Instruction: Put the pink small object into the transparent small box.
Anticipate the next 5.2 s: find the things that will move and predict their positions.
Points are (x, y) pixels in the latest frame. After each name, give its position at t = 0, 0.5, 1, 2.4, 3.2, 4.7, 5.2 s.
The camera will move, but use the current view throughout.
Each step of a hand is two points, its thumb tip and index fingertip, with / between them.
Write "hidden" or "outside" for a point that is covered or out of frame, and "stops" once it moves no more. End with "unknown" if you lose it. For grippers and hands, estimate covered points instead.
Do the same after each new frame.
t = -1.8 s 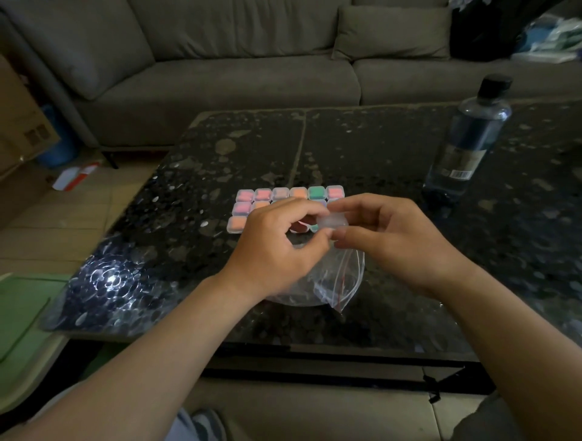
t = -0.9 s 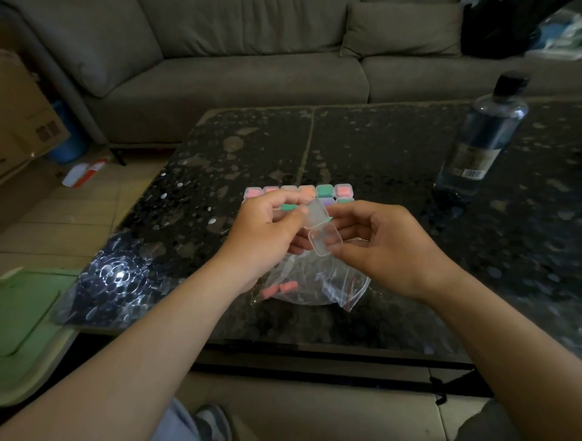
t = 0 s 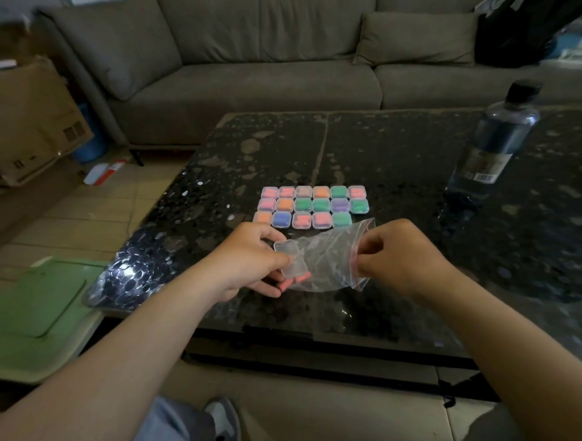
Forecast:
small transparent hinged box: (291, 257) (292, 254) (292, 246) (302, 256) (299, 254) (310, 236) (309, 238)
pink foam earplug: (303, 276) (303, 276) (303, 276) (332, 255) (355, 224) (310, 237) (311, 238)
clear plastic zip bag: (327, 260) (326, 260) (321, 257) (333, 252) (338, 239) (330, 259) (330, 259)
left hand: (291, 260)/(290, 244) (292, 256)/(291, 237) (293, 248)/(291, 232) (301, 256)/(302, 234) (298, 257)/(299, 232) (303, 238)/(313, 214) (315, 243)/(311, 215)
right hand: (353, 263)/(347, 263) (330, 267)/(326, 266) (314, 244)/(320, 270) (331, 256)/(334, 255) (361, 227)/(353, 223) (317, 245)/(311, 238) (339, 227)/(331, 226)

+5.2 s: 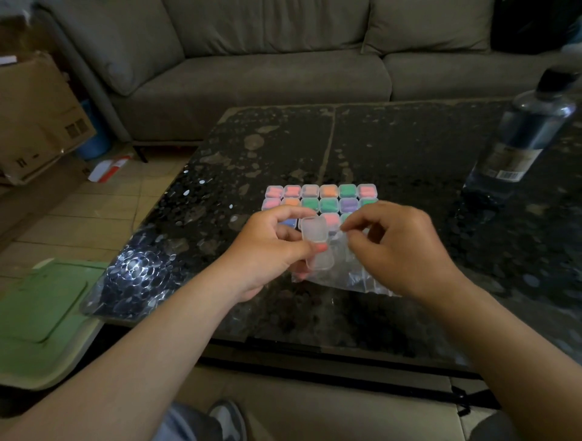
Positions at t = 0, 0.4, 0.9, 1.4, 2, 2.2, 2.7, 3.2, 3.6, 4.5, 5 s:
small transparent hinged box: (317, 243) (297, 247) (300, 245) (309, 235) (309, 222) (299, 211) (295, 215) (294, 214) (293, 218) (291, 207) (272, 199)
pink foam earplug: (320, 247) (302, 251) (304, 250) (312, 239) (311, 223) (303, 214) (300, 215) (301, 213) (299, 217) (299, 205) (288, 203)
pink foam earplug: (303, 274) (303, 274) (303, 274) (303, 274) (295, 255) (290, 258) (295, 263) (301, 262) (302, 261) (302, 257) (340, 235)
clear plastic zip bag: (346, 268) (353, 259) (348, 254) (342, 257) (331, 264) (325, 263) (323, 266) (325, 258) (319, 260) (323, 256) (330, 232)
left hand: (324, 249)/(319, 218) (305, 252)/(301, 225) (309, 250)/(302, 226) (316, 238)/(310, 217) (314, 223)/(305, 205) (304, 212)/(291, 198) (300, 213)/(284, 202) (301, 213)/(283, 198) (301, 221)/(280, 204) (295, 207)/(282, 195) (276, 199)/(261, 183)
right hand: (349, 232)/(341, 231) (401, 226)/(398, 225) (358, 252)/(356, 265) (330, 248)/(346, 278) (304, 265)/(313, 278) (300, 259)/(302, 267) (306, 264)/(300, 265) (304, 261)/(305, 261) (295, 271)/(295, 266) (300, 257)/(306, 264) (334, 238)/(335, 240)

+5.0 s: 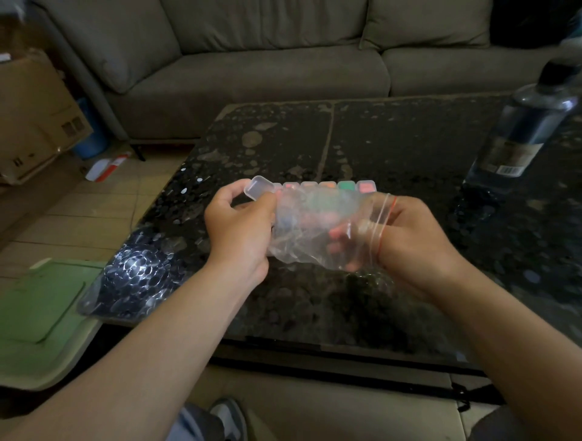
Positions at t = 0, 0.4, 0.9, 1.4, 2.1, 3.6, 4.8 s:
small transparent hinged box: (270, 196) (269, 197) (264, 193) (316, 233) (328, 229) (323, 218) (343, 226)
pink foam earplug: (286, 200) (278, 198) (273, 193) (323, 233) (333, 230) (325, 224) hidden
pink foam earplug: (338, 232) (352, 247) (360, 280) (352, 260) (342, 237) (329, 229) hidden
clear plastic zip bag: (329, 229) (328, 236) (329, 273) (321, 295) (325, 293) stops
left hand: (274, 197)/(259, 180) (276, 198)/(258, 178) (273, 194)/(254, 173) (325, 230)/(306, 211) (338, 230)/(317, 204) (320, 211)/(316, 189) (338, 231)/(343, 218)
right hand: (333, 235)/(334, 237) (351, 252)/(351, 248) (360, 287)/(350, 280) (353, 285)/(338, 282) (345, 238)/(335, 230) (357, 223)/(342, 204) (342, 234)/(341, 223)

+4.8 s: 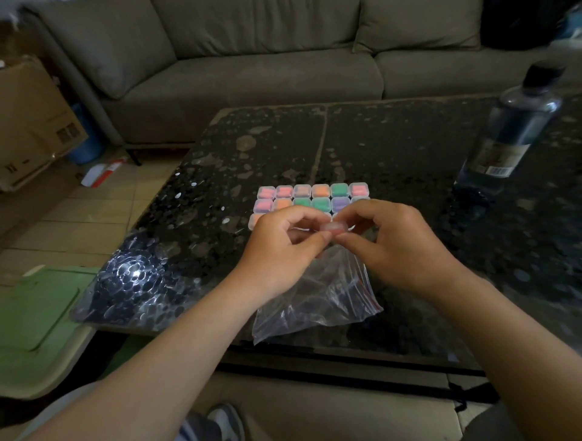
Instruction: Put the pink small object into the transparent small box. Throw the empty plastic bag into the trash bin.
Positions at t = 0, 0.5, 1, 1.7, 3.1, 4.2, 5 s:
small transparent hinged box: (334, 228) (363, 220) (366, 220) (365, 220) hidden hidden hidden
clear plastic zip bag: (316, 296) (316, 296) (316, 296) (316, 296) (315, 267) (56, 263) (72, 261)
green trash bin lid: (32, 309) (32, 309) (32, 309) (32, 309) (32, 309) outside (7, 312)
left hand: (330, 234)/(334, 221) (329, 232)/(336, 214) (333, 223)/(340, 212) (335, 222)/(343, 211) (313, 213)/(321, 220) (48, 322)/(16, 309) (68, 301)/(54, 294)
right hand: (333, 236)/(332, 226) (359, 225)/(365, 214) (368, 227)/(368, 215) (364, 239)/(353, 220) (332, 222)/(336, 237) (69, 216)/(68, 231) (86, 222)/(84, 234)

